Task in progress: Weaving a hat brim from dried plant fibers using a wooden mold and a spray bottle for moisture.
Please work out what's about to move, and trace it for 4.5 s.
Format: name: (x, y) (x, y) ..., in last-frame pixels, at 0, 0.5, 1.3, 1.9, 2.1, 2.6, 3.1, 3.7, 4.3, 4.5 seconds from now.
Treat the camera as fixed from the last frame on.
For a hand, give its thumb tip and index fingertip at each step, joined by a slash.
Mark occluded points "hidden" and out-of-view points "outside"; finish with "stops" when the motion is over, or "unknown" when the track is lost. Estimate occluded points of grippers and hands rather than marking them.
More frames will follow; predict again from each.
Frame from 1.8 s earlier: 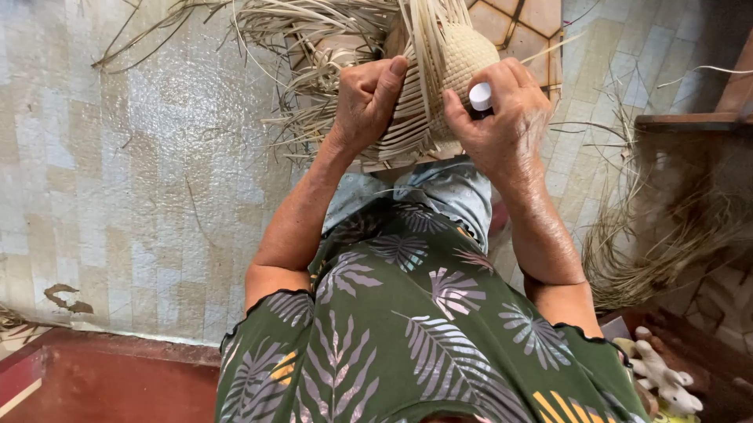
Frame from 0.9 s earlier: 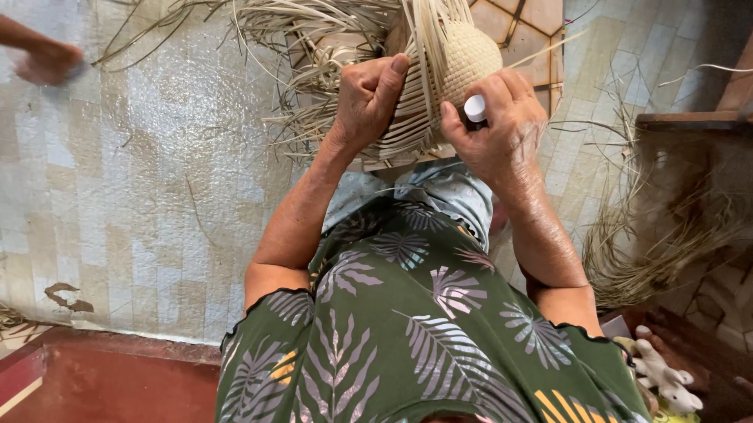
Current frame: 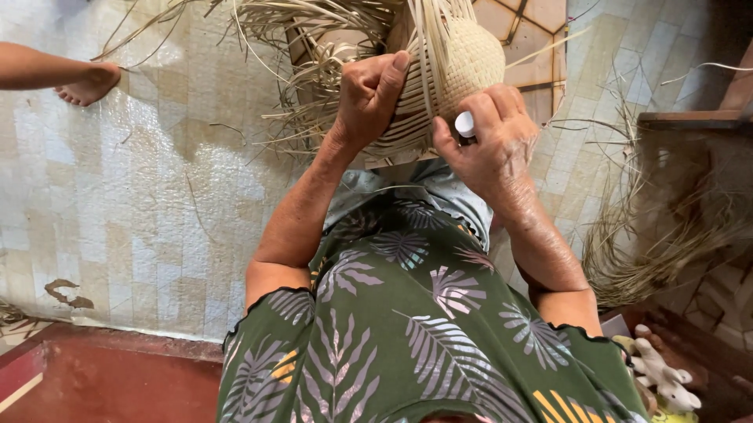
small brown bottle with white cap: (466, 129) (466, 133) (491, 146) (477, 167) (470, 140) (475, 137) (472, 149) (484, 109) (501, 84) (527, 106)
partly woven straw hat: (445, 73) (444, 72) (449, 75) (451, 75) (451, 71) (451, 71) (452, 71) (447, 60) (450, 58) (457, 69)
right hand: (440, 117)/(462, 116) (442, 119)/(461, 119) (512, 158)/(503, 134) (491, 195)/(479, 157) (488, 174)/(468, 126) (492, 166)/(472, 122) (486, 178)/(466, 136) (505, 124)/(475, 90) (536, 87)/(492, 66) (574, 106)/(533, 88)

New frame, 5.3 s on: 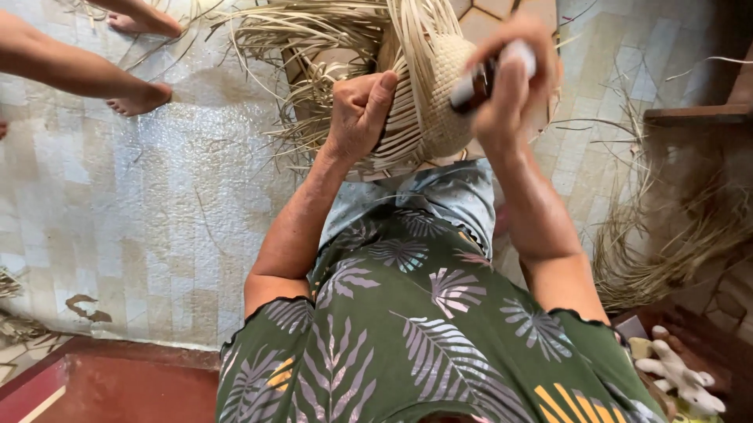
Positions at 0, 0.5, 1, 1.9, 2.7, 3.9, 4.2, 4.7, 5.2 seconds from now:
small brown bottle with white cap: (485, 82) (503, 91) (511, 101) (494, 62) (463, 131) (463, 110) (478, 154) (500, 136) (510, 119)
right hand: (513, 59)/(479, 61) (536, 72)/(498, 73) (550, 81)/(507, 80) (536, 7)/(504, 34) (484, 135)/(457, 111) (497, 108)/(469, 90) (502, 171)/(481, 141) (534, 138)/(506, 119) (546, 104)/(511, 98)

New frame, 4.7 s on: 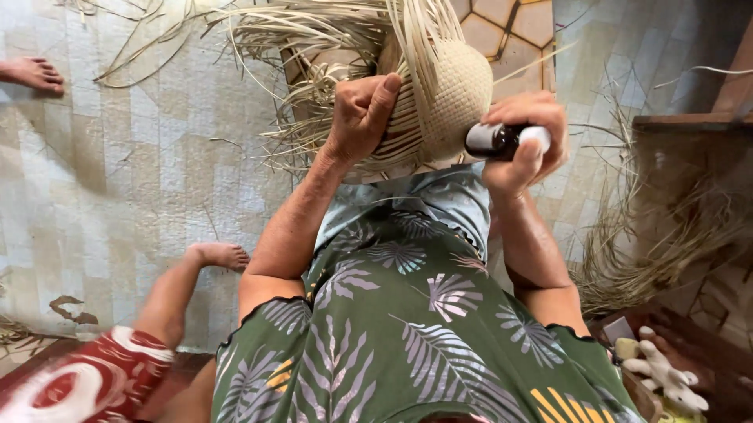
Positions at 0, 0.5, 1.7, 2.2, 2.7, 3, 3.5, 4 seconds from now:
small brown bottle with white cap: (502, 141) (513, 124) (514, 70) (496, 112) (486, 139) (468, 72) (471, 85) (463, 130)
partly woven straw hat: (440, 96) (442, 96) (442, 92) (439, 93) (439, 95) (424, 98) (421, 102) (425, 90)
right hand: (536, 144)/(508, 124) (548, 110)/(513, 104) (549, 25)/(518, 44) (518, 93)/(496, 96) (511, 129)/(485, 125) (499, 47)/(474, 52) (503, 71)/(473, 68) (485, 142)/(462, 117)

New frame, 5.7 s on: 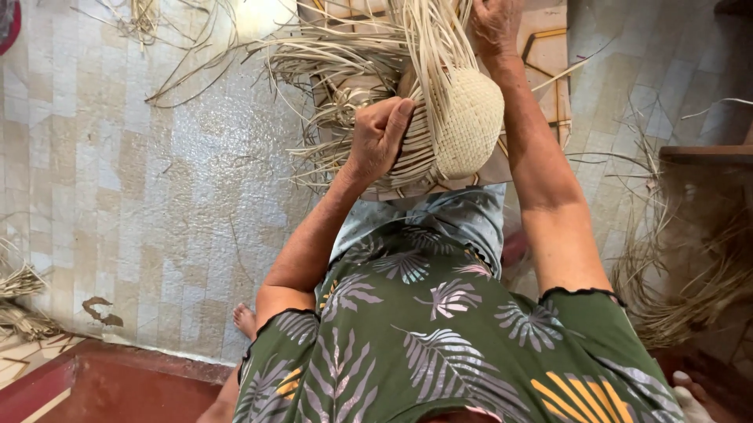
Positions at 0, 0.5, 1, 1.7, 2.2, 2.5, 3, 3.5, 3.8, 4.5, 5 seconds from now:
partly woven straw hat: (451, 120) (453, 121) (465, 114) (455, 120) (453, 118) (456, 119) (445, 68) (446, 124) (449, 119) (456, 126) (419, 110)
wooden hat mold: (406, 82) hidden hidden hidden hidden hidden (433, 61) (431, 72) (423, 78) (417, 79) (368, 59)
left hand: (406, 105)/(390, 132) (402, 102)/(391, 93) (461, 42)/(426, 65) (469, 49)/(439, 52) (456, 44)/(438, 51) (461, 44)/(444, 50) (542, 121)/(540, 119) (452, 218)/(446, 224) (440, 225)/(436, 227) (394, 121)/(395, 116) (353, 111)/(348, 106)

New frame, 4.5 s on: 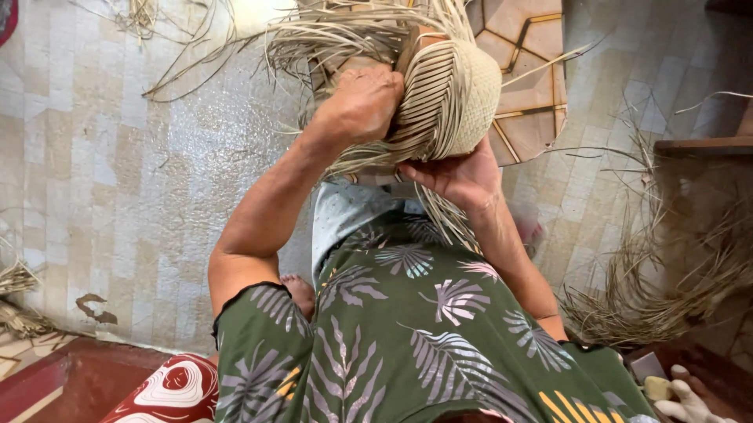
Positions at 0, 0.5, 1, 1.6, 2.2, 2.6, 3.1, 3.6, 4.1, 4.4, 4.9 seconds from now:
partly woven straw hat: (453, 100) (417, 80) (327, 26) (444, 58) (453, 91) (452, 102) (451, 90) (447, 85) (445, 89) stops
wooden hat mold: (414, 49) (365, 25) (258, 50) (399, 57) (410, 104) (406, 111) (408, 98) (413, 86) stops
left hand: (391, 95)/(393, 92) (351, 86)/(345, 81) (313, 13)/outside (373, 53)/(371, 54) (388, 74)/(385, 75) (385, 77)/(385, 82) (327, 98)/(354, 68) (416, 108)/(389, 106) (417, 112)/(394, 117) (420, 117)/(397, 127) (409, 116)/(395, 130)
right hand: (478, 115)/(418, 124) (468, 96)/(403, 109) (405, 13)/(358, 27) (445, 88)/(438, 87) (506, 92)/(472, 57) (501, 99)/(463, 77) (453, 137)/(510, 77) (417, 137)/(452, 135) (420, 137)/(458, 136) stops

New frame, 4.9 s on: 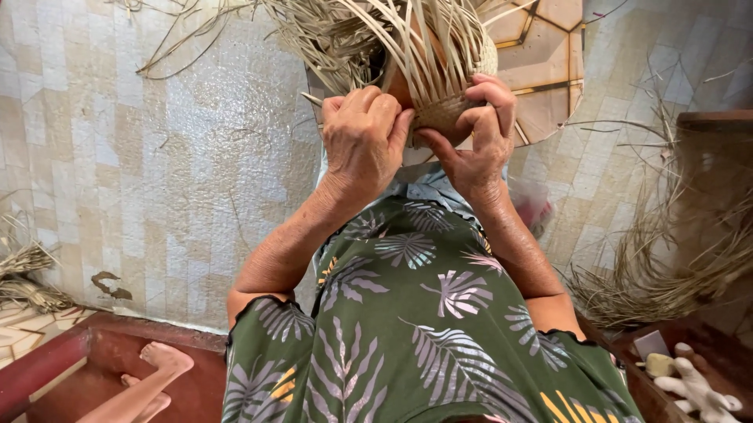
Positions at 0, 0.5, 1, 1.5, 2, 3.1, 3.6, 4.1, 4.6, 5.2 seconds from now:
partly woven straw hat: (447, 82) (422, 69) (428, 89) (441, 70) (454, 71) (456, 87) (443, 101) (439, 103) (432, 106) (440, 111)
wooden hat mold: (406, 80) (395, 88) (396, 97) (402, 89) (404, 88) (418, 74) (411, 88) (408, 90) (405, 91) (413, 86)
left hand: (406, 109)/(391, 124) (409, 111)/(376, 58) (412, 119)/(404, 52) (407, 114)/(390, 64) (430, 106)/(393, 65) (421, 115)/(438, 62) (421, 114)/(423, 43) (424, 109)/(434, 52) (434, 100)/(442, 73) (418, 107)/(439, 52)
right hand: (419, 129)/(463, 132) (417, 93)/(432, 90) (408, 106)/(410, 80) (431, 133)/(432, 127) (427, 134)/(427, 134) (474, 100)/(478, 81) (427, 110)/(449, 97) (425, 109)/(436, 99) (427, 115)/(428, 105) (439, 94)/(445, 91)

